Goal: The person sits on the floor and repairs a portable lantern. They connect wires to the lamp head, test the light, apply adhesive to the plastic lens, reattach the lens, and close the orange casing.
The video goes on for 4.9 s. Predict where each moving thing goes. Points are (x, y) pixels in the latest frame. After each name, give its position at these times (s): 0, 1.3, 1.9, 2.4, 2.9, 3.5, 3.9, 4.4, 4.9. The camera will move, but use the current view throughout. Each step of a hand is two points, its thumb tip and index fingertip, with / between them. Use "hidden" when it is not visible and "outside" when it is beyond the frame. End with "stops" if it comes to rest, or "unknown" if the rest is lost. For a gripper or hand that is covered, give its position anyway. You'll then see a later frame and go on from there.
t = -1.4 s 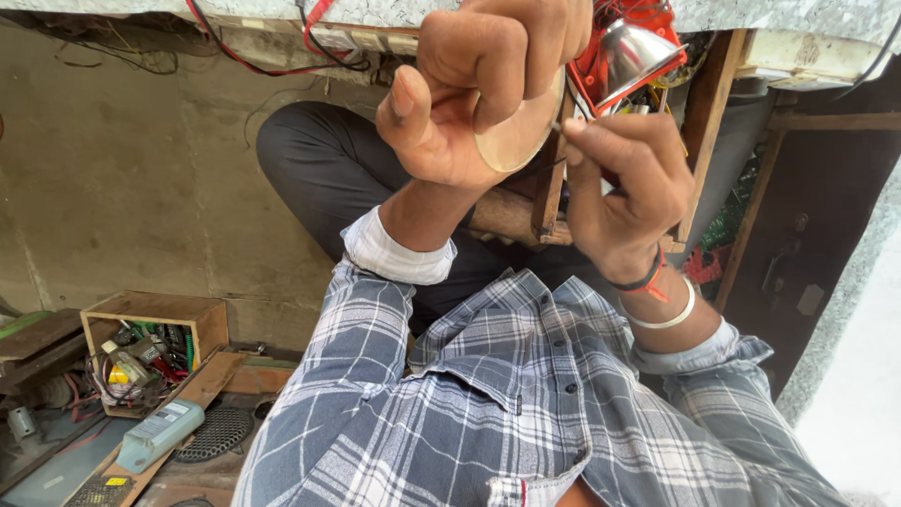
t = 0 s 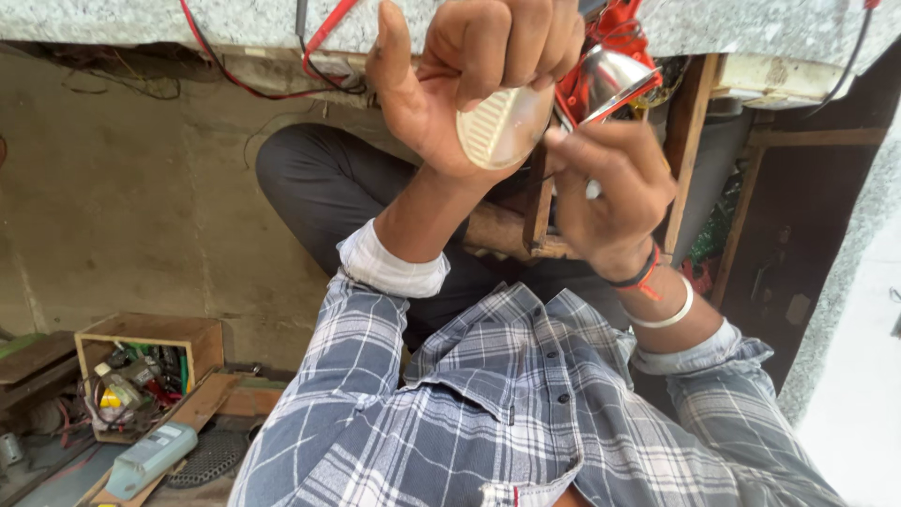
clear round plastic lens: (503, 124) (513, 128) (511, 124) (496, 105) (488, 87) (492, 96) (488, 109) (574, 75) (591, 76)
small red-handled screwdriver: (586, 177) hidden hidden (579, 162) (577, 146) (538, 177) (572, 169) (661, 107) (725, 104)
left hand: (380, 5)/(467, 95) (407, 149)/(483, 128) (406, 137)/(484, 124) (370, 72)/(463, 96) outside/(449, 65) outside/(453, 61) outside/(440, 68) outside (539, 43)/(624, 31)
right hand: (570, 137)/(565, 124) (544, 153)/(546, 143) (543, 150)/(546, 140) (551, 134)/(541, 120) (549, 119)/(539, 103) (536, 167)/(525, 104) (552, 163)/(585, 82) (614, 108)/(606, 122) (666, 65)/(703, 61)

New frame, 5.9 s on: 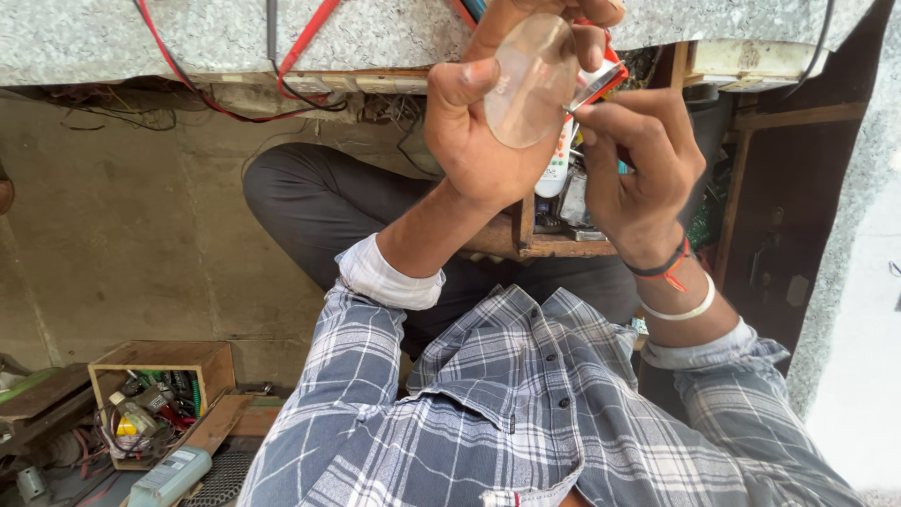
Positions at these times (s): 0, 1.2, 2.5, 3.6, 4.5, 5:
clear round plastic lens: (531, 82) (527, 72) (529, 83) (522, 88) (527, 93) (583, 62)
small red-handled screwdriver: (580, 118) (583, 86) (544, 142) (556, 131) (605, 126) (679, 81)
left hand: (474, 73)/(564, 15) (476, 56)/outside (487, 76)/outside (458, 46)/(539, 44) (471, 61)/(534, 43) (523, 27)/outside
right hand: (593, 117)/(583, 113) (588, 92)/(586, 88) (561, 128)/(562, 128) (554, 130)/(559, 128) (567, 123)/(561, 116) (618, 64)/(623, 83)

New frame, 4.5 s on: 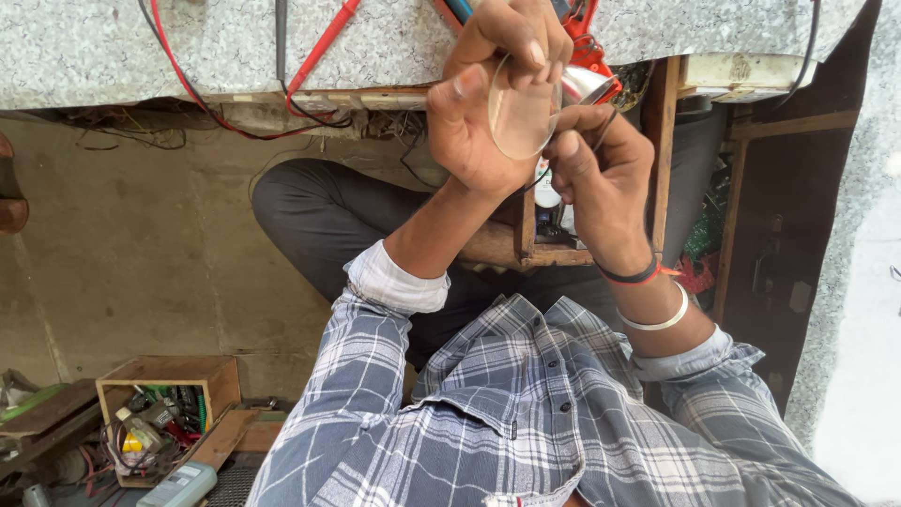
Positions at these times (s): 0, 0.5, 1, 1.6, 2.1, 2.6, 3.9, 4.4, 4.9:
clear round plastic lens: (524, 107) (578, 77) (589, 60) (535, 82) (526, 92) (516, 108) hidden hidden hidden
small red-handled screwdriver: (601, 138) (670, 94) (681, 124) hidden hidden hidden outside outside hidden
left hand: (469, 78)/(530, 60) (520, 45)/(612, 15) (514, 27)/outside (485, 59)/(554, 14) (449, 40)/(542, 10) (443, 48)/(558, 28) (505, 177)/(633, 73) (634, 328)/(714, 283) (623, 126)/(681, 66)
right hand: (565, 136)/(558, 129) (612, 78)/(618, 96) (618, 83)/(652, 80) (632, 147)/(610, 138) (658, 118)/(644, 111) outside (525, 387)/(456, 373) (681, 135)/(589, 64) (547, 293)/(537, 216)

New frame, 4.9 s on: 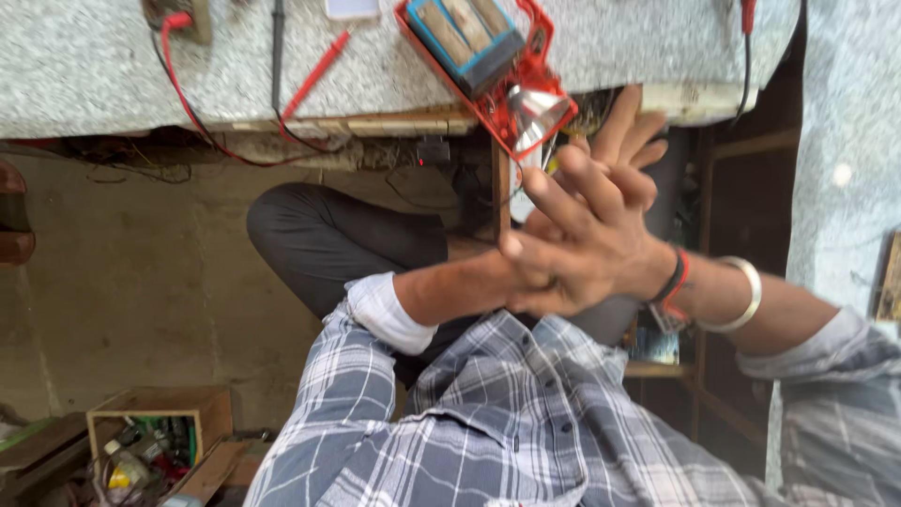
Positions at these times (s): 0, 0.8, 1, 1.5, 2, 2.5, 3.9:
clear round plastic lens: hidden hidden (588, 198) (537, 165) (560, 119) (552, 120) (547, 129)
left hand: (592, 146)/(643, 94) (543, 302)/(580, 159) (533, 121)/(648, 94) (478, 77)/(557, 59) (551, 103)/(539, 97) (532, 143)/(508, 142) (524, 154)/(508, 142)
right hand: (529, 303)/(515, 228) (555, 340)/(535, 251) (514, 360)/(454, 321) (531, 204)/(550, 170) (604, 76)/(595, 83) (569, 104)/(567, 96) (566, 113)/(566, 103)

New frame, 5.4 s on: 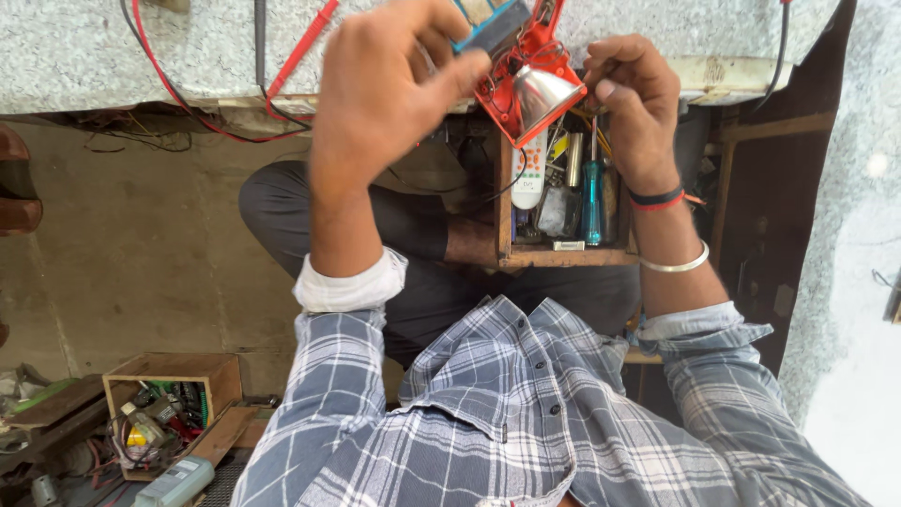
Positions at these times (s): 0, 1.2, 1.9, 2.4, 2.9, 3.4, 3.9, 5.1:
open orange lantern with battery and reflector: (510, 54) (530, 44) (533, 44) (515, 47) stops
small black switch with wires: hidden (635, 60) (629, 26) (577, 30) (581, 28) (585, 26) (581, 9) (577, 48)
left hand: (483, 61)/(461, 40) (562, 134)/(530, 65) (570, 112)/(544, 44) (557, 61)/outside (569, 55)/outside (575, 91)/(531, 56) (572, 55)/(550, 54) (552, 58)/(545, 16)
right hand: (606, 88)/(595, 55) (592, 52)/(598, 35) (607, 42)/outside (560, 45)/outside (626, 12)/outside outside/(581, 24) (615, 16)/(592, 22) (592, 30)/(592, 55)

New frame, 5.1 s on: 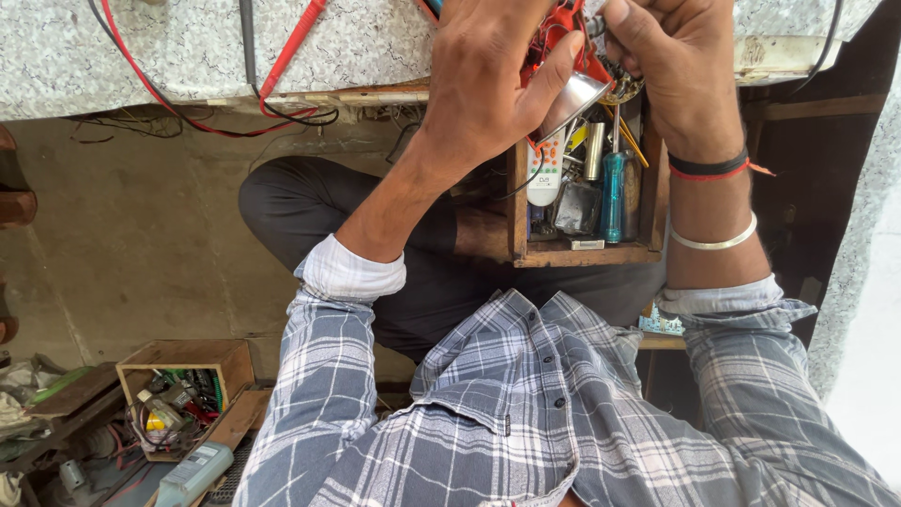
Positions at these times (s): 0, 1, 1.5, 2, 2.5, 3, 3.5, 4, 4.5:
left hand: (573, 41)/outside (577, 68)/(561, 56) (567, 93)/(579, 66) (578, 137)/(577, 66) (583, 127)/(566, 56) (576, 124)/(568, 41) (581, 141)/(571, 43) (577, 139)/(567, 44) (572, 136)/(566, 45)
right hand: (614, 3)/(613, 31) (595, 6)/(604, 38) (596, 10)/(589, 31) (612, 4)/(609, 41) (602, 8)/(597, 48) (592, 7)/(599, 48) (611, 8)/(597, 35) (610, 31)/(602, 37) (626, 47)/(613, 46)

